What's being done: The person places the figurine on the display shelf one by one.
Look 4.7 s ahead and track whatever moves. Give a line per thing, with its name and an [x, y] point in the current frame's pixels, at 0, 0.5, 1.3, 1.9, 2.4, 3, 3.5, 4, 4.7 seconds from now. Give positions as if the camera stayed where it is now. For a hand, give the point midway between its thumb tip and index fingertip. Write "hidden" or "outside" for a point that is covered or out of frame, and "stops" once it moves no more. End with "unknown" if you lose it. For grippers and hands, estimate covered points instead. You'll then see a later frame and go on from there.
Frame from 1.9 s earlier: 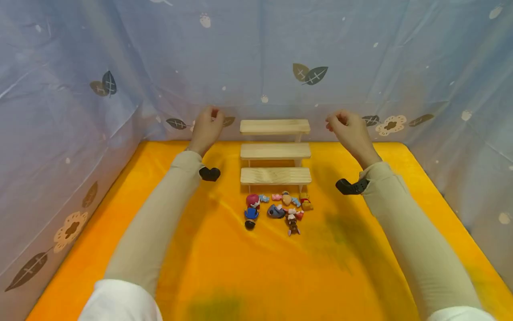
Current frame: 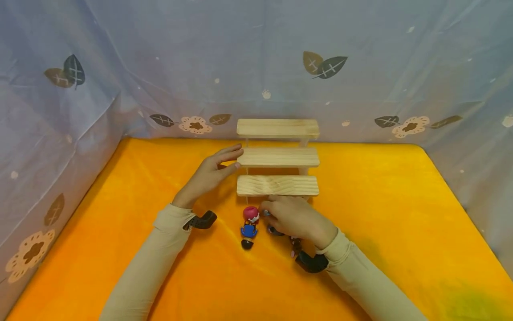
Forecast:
small light blue figurine: [266, 213] [264, 213] [262, 214] [269, 216] [273, 199] [284, 184] [293, 171] [300, 168] [312, 177]
right hand: [263, 218] [265, 220] [265, 220] [266, 218] [268, 207] [278, 185] [287, 175] [297, 168] [310, 179]

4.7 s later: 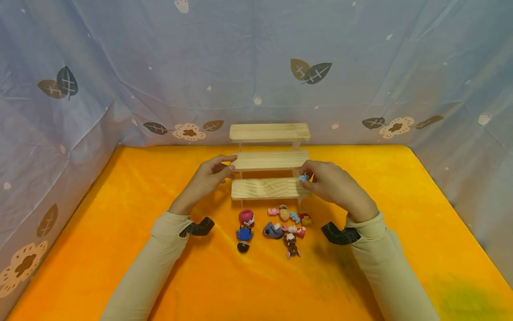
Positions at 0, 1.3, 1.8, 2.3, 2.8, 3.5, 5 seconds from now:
right hand: [302, 180] [305, 179] [308, 174] [307, 174] [306, 175] [302, 178] [276, 222]

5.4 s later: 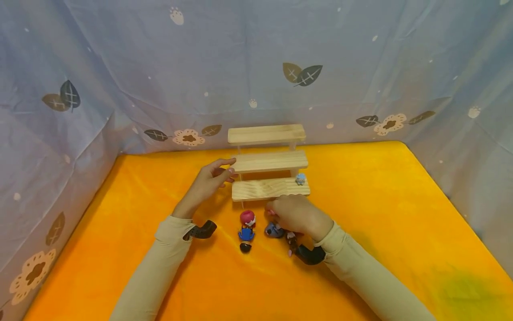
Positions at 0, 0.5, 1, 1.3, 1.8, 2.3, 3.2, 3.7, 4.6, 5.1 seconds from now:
small pink figurine: [271, 212] [271, 214] [270, 215] [271, 216] [274, 210] [281, 188] [283, 180] [282, 184] stops
right hand: [274, 219] [273, 217] [273, 217] [272, 219] [271, 213] [277, 191] [282, 183] [281, 186] [296, 172] [302, 176]

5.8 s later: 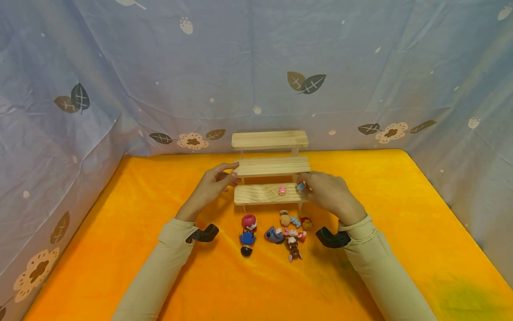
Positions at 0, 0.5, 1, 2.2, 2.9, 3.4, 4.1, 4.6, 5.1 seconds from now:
gray-blue shark figurine: [275, 235] [275, 235] [275, 235] [275, 235] [271, 235] [271, 234] [268, 224] [267, 217] [264, 205]
right hand: [300, 191] [298, 192] [300, 189] [264, 234] [272, 239] [273, 237] [267, 226] [266, 219] [263, 207]

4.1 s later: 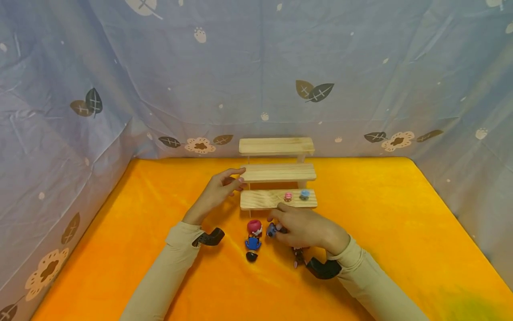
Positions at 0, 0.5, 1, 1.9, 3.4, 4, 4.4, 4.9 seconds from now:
gray-blue shark figurine: [274, 229] [273, 222] [271, 210] [275, 197] [273, 181] [271, 188] [269, 194] [269, 196]
right hand: [273, 231] [272, 224] [269, 212] [272, 199] [266, 183] [268, 192] [266, 199] [267, 199]

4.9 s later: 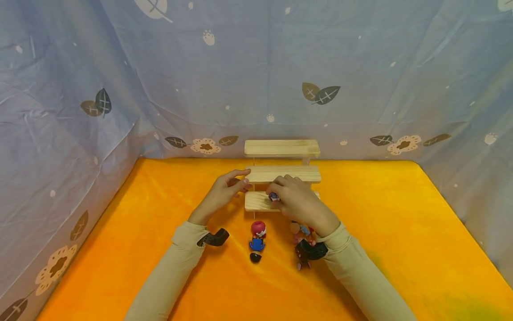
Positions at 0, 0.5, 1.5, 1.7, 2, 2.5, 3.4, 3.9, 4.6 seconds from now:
right hand: [271, 200] [271, 203] [271, 200] [271, 200] [270, 197] [254, 214] [248, 251] stops

